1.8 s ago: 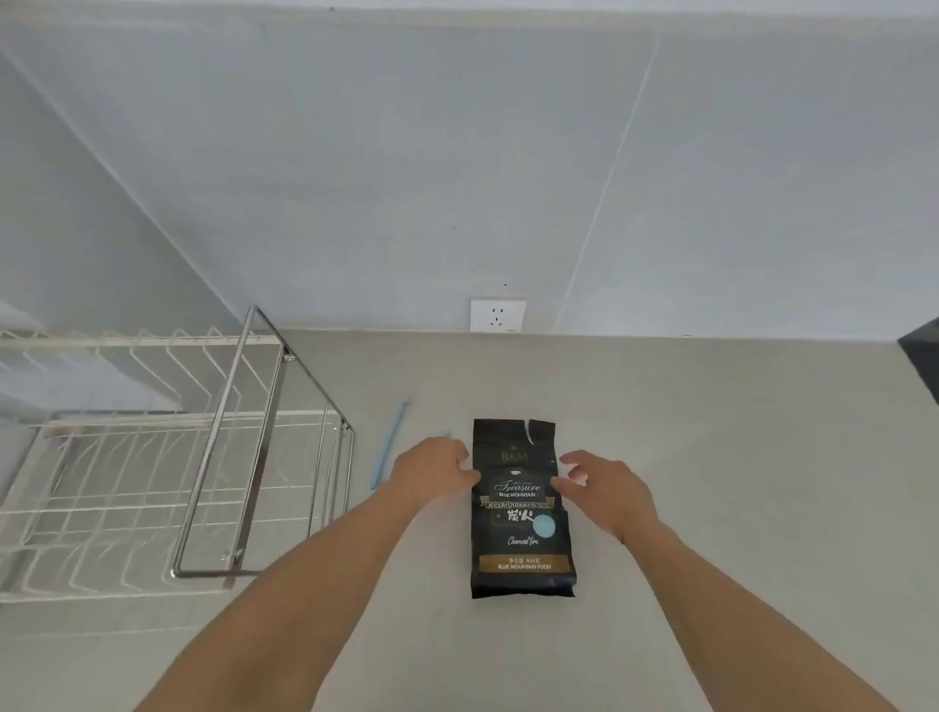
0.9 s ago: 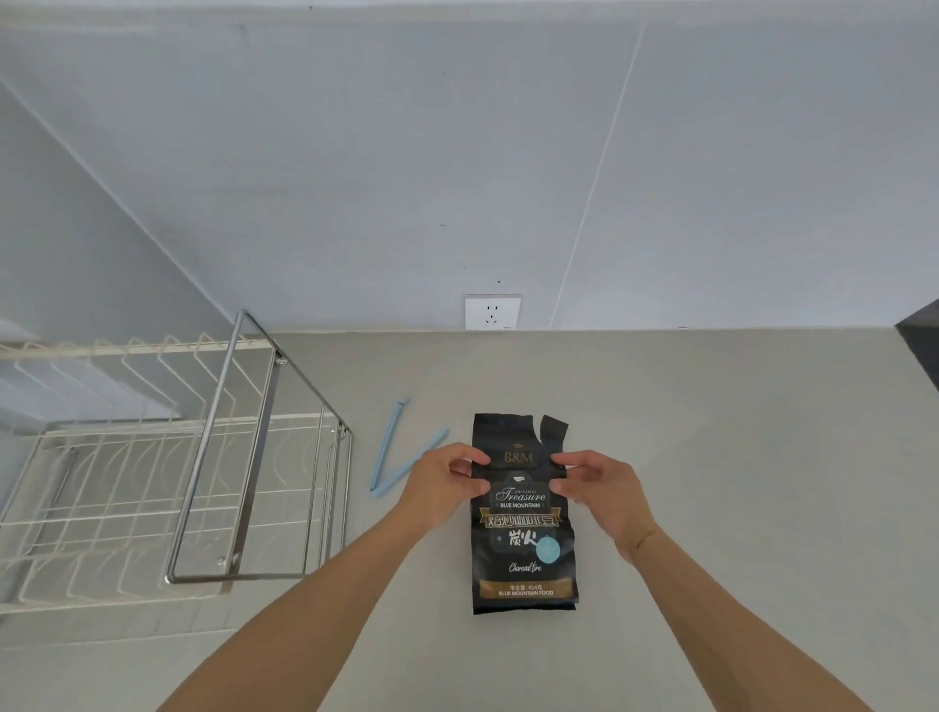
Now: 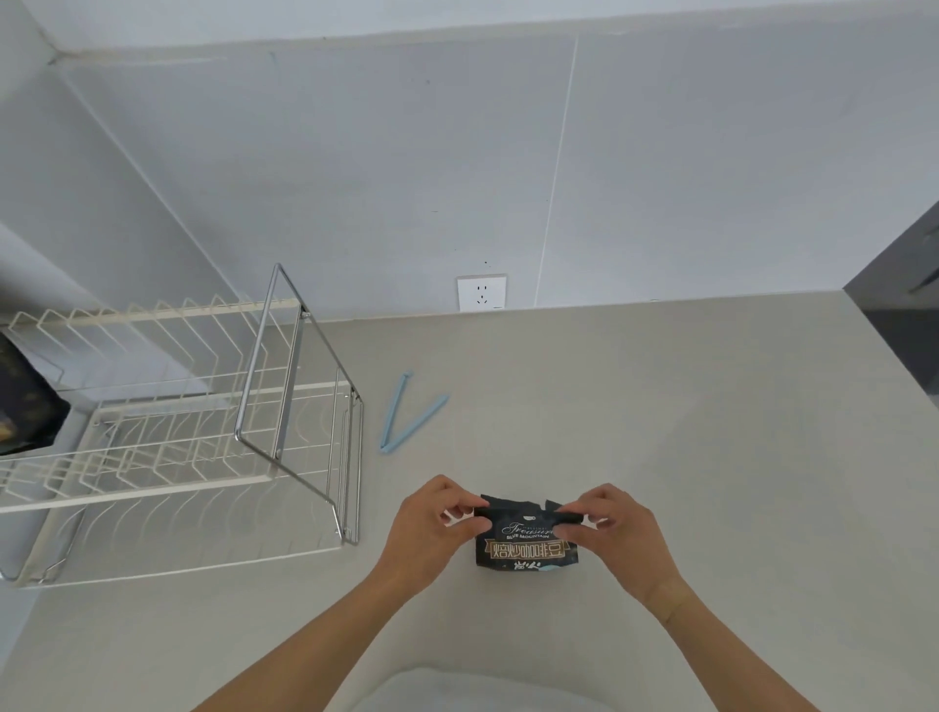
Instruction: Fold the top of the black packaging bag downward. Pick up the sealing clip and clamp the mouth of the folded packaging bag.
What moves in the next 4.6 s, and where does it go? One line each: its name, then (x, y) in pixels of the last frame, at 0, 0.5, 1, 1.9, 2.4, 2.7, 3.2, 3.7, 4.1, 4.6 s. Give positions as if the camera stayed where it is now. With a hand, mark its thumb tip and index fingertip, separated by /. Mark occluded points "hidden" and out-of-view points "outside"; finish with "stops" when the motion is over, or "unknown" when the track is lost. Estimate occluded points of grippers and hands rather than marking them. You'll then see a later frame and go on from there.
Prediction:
black coffee bag: (525, 536) (512, 544) (496, 560) stops
light blue sealing clip: (406, 418) (406, 418) (406, 418) (406, 418) (406, 418) (406, 418) (417, 420) (444, 427) (486, 516) (493, 536)
left hand: (488, 523)/(490, 508) (478, 541)/(479, 532) (479, 548)/(478, 541) (469, 552)/(466, 540) (459, 567)/(457, 553) (418, 480)/(419, 467) (398, 454)/(396, 443) (417, 459)/(420, 450) (432, 543)/(439, 528) (437, 557)/(444, 539)
right hand: (555, 531)/(555, 516) (542, 547)/(537, 535) (500, 551)/(496, 539) (516, 559)/(511, 548) (510, 563)/(511, 546) (511, 562)/(511, 552) (514, 564)/(513, 554) (516, 558)/(515, 539) (519, 559)/(515, 541) (526, 563)/(517, 536)

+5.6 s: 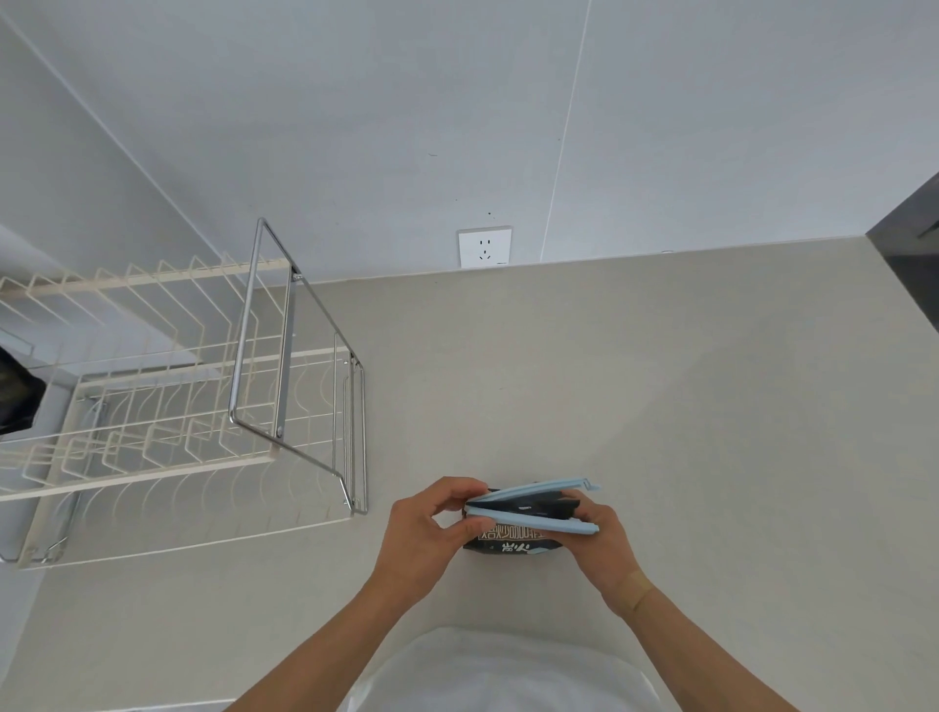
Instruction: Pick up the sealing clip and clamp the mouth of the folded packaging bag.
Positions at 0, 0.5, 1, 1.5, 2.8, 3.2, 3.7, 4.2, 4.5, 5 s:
black coffee bag: (518, 523) (530, 524) (530, 526) (533, 526) (537, 529) (543, 532) (540, 530) (523, 528) (507, 528) (488, 531)
light blue sealing clip: (528, 508) (549, 514) (557, 510) (560, 509) (573, 509) (587, 512) (568, 516) (543, 520) (503, 518) (469, 516)
left hand: (487, 519)/(485, 487) (534, 529)/(543, 481) (538, 509)/(541, 491) (532, 512)/(539, 491) (555, 507)/(557, 493) (551, 496)/(558, 502) (536, 497)/(546, 508) (517, 509)/(526, 492) (468, 515)/(473, 493) (476, 507)/(474, 494)
right hand: (538, 526)/(537, 499) (536, 523)/(533, 492) (533, 520)/(535, 490) (575, 518)/(579, 493) (559, 514)/(564, 491) (555, 509)/(562, 494) (545, 518)/(548, 504) (553, 524)/(555, 503) (510, 514)/(506, 497) (482, 503)/(478, 504)

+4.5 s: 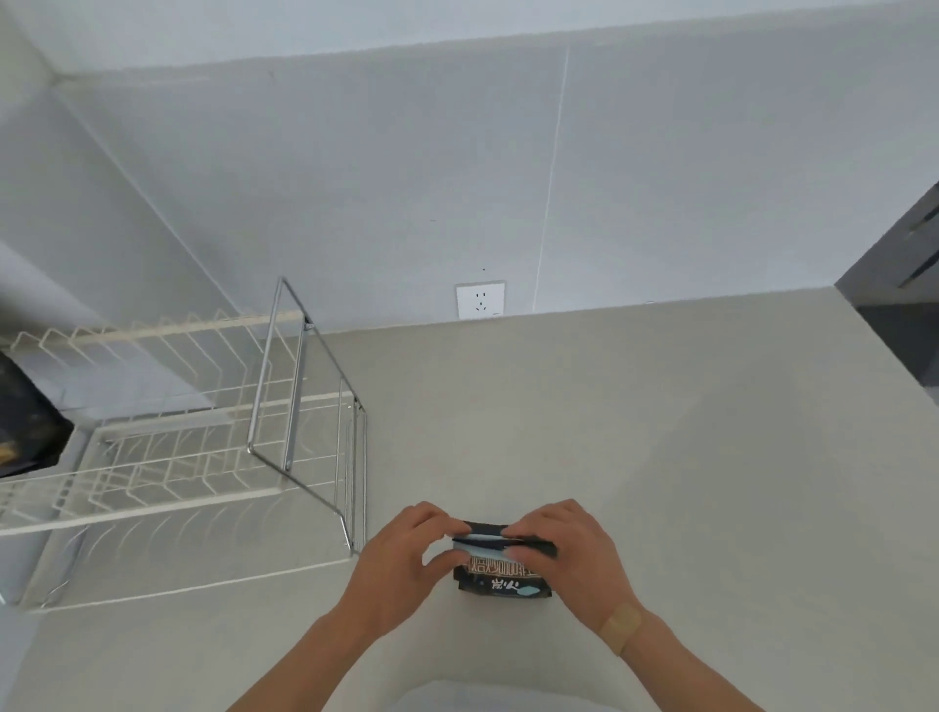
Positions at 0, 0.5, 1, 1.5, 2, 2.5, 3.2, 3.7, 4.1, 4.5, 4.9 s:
black coffee bag: (502, 564) (484, 567) (484, 564) (485, 563) (490, 561) (489, 560) (491, 559) (526, 565) (533, 568) (533, 558) (512, 550)
light blue sealing clip: (496, 549) (477, 547) (479, 548) (480, 551) (484, 554) (484, 556) (482, 551) (541, 561) (559, 557) (544, 551) (525, 547)
left hand: (465, 551)/(470, 529) (472, 542)/(470, 529) (473, 544)/(468, 530) (460, 550)/(457, 538) (453, 555)/(455, 539) (455, 559)/(453, 545) (467, 556)/(461, 538) (550, 560)/(554, 530) (557, 544)/(560, 542) (540, 539)/(553, 534) (497, 533)/(502, 518)
right hand: (505, 550)/(501, 533) (478, 539)/(474, 540) (482, 540)/(477, 543) (483, 541)/(479, 544) (494, 562)/(496, 549) (495, 558)/(496, 554) (493, 556)/(492, 542) (551, 582)/(559, 558) (546, 566)/(555, 557) (545, 556)/(550, 544) (550, 555)/(557, 540)

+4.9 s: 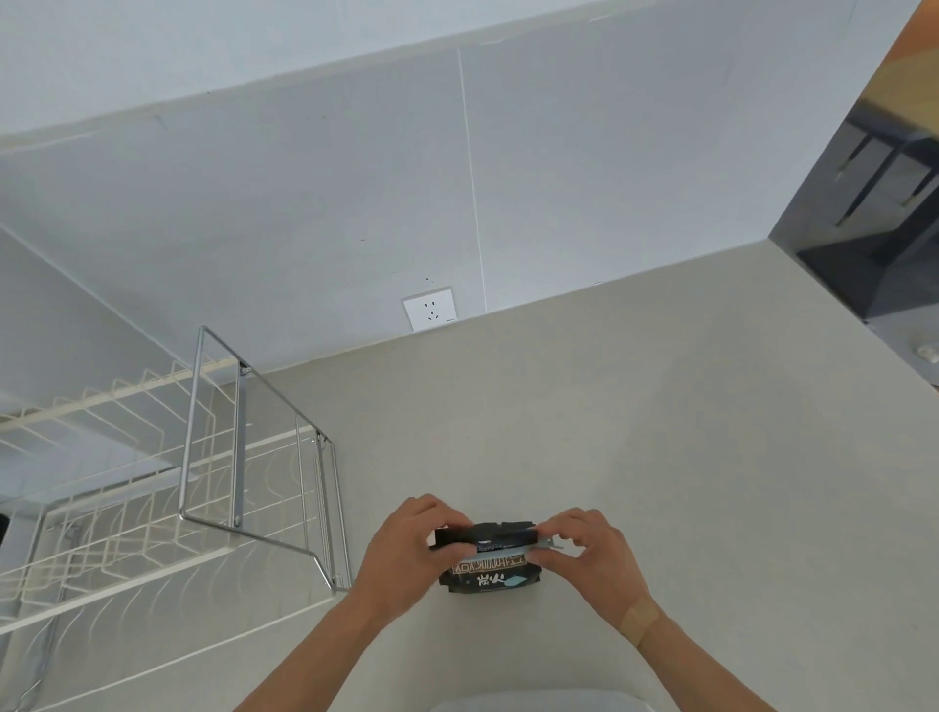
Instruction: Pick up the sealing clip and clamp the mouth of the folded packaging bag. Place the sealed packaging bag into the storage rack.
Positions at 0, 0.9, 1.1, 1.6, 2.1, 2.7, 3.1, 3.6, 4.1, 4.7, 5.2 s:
black coffee bag: (490, 558) (495, 557) (495, 556) (488, 557) (492, 555) (487, 544) (497, 489) (479, 356) (329, 317) outside outside
light blue sealing clip: (502, 552) (499, 549) (500, 548) (493, 548) (496, 545) (493, 532) (502, 474) (485, 326) (337, 279) outside outside
left hand: (472, 544)/(474, 527) (493, 545)/(497, 538) (495, 541)/(498, 532) (469, 613)/(445, 518) (466, 598)/(446, 536) (464, 584)/(445, 526) (458, 540)/(435, 476) (436, 449)/(403, 365) (273, 427)/(246, 330) outside outside
right hand: (529, 555)/(533, 539) (496, 556)/(496, 534) (497, 555)/(497, 530) (533, 610)/(525, 521) (521, 595)/(515, 536) (515, 579)/(515, 521) (526, 537)/(527, 466) (536, 428)/(537, 345) (377, 397)/(398, 302) (48, 440)/(86, 329) outside

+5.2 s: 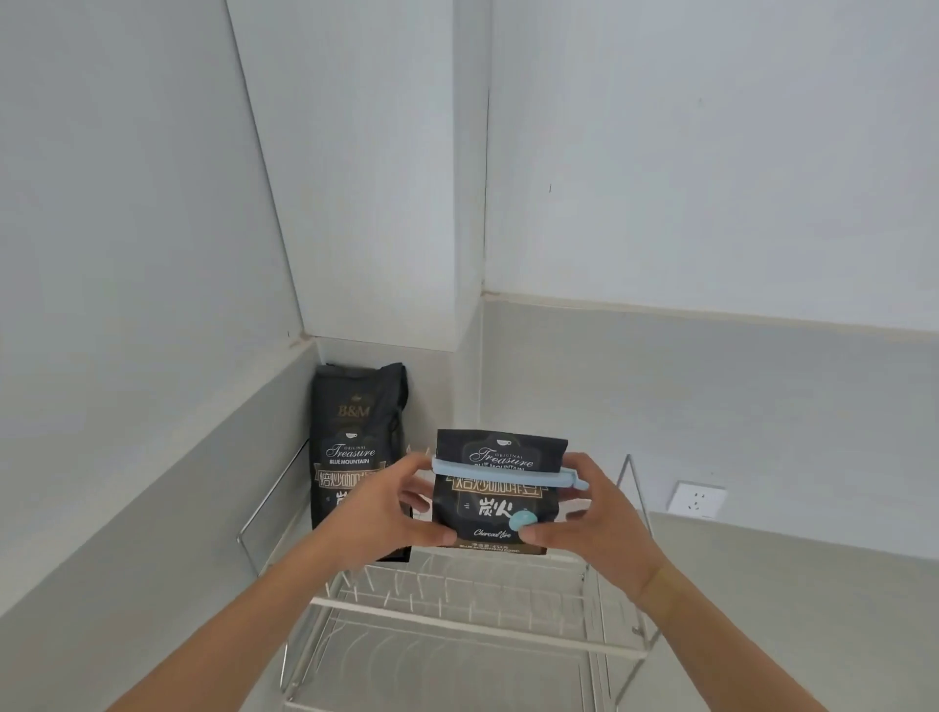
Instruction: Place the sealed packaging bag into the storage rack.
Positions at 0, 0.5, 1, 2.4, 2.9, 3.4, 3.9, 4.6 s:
black coffee bag: (497, 492) (486, 535) (480, 531) (495, 497) (509, 499) stops
light blue sealing clip: (506, 476) (490, 521) (486, 519) (501, 481) (514, 483) stops
left hand: (455, 546)/(452, 470) (439, 574)/(445, 512) (462, 497)/(467, 470) (477, 440)/(480, 441) (490, 441)/(493, 443) (495, 438)/(497, 440) (497, 445)/(501, 446) (490, 454)/(493, 449)
right hand: (519, 533)/(540, 473) (507, 575)/(514, 510) (497, 574)/(509, 509) (511, 520)/(529, 476) (524, 524)/(543, 482) (533, 520)/(553, 479) (530, 530)/(548, 483) (527, 530)/(542, 481)

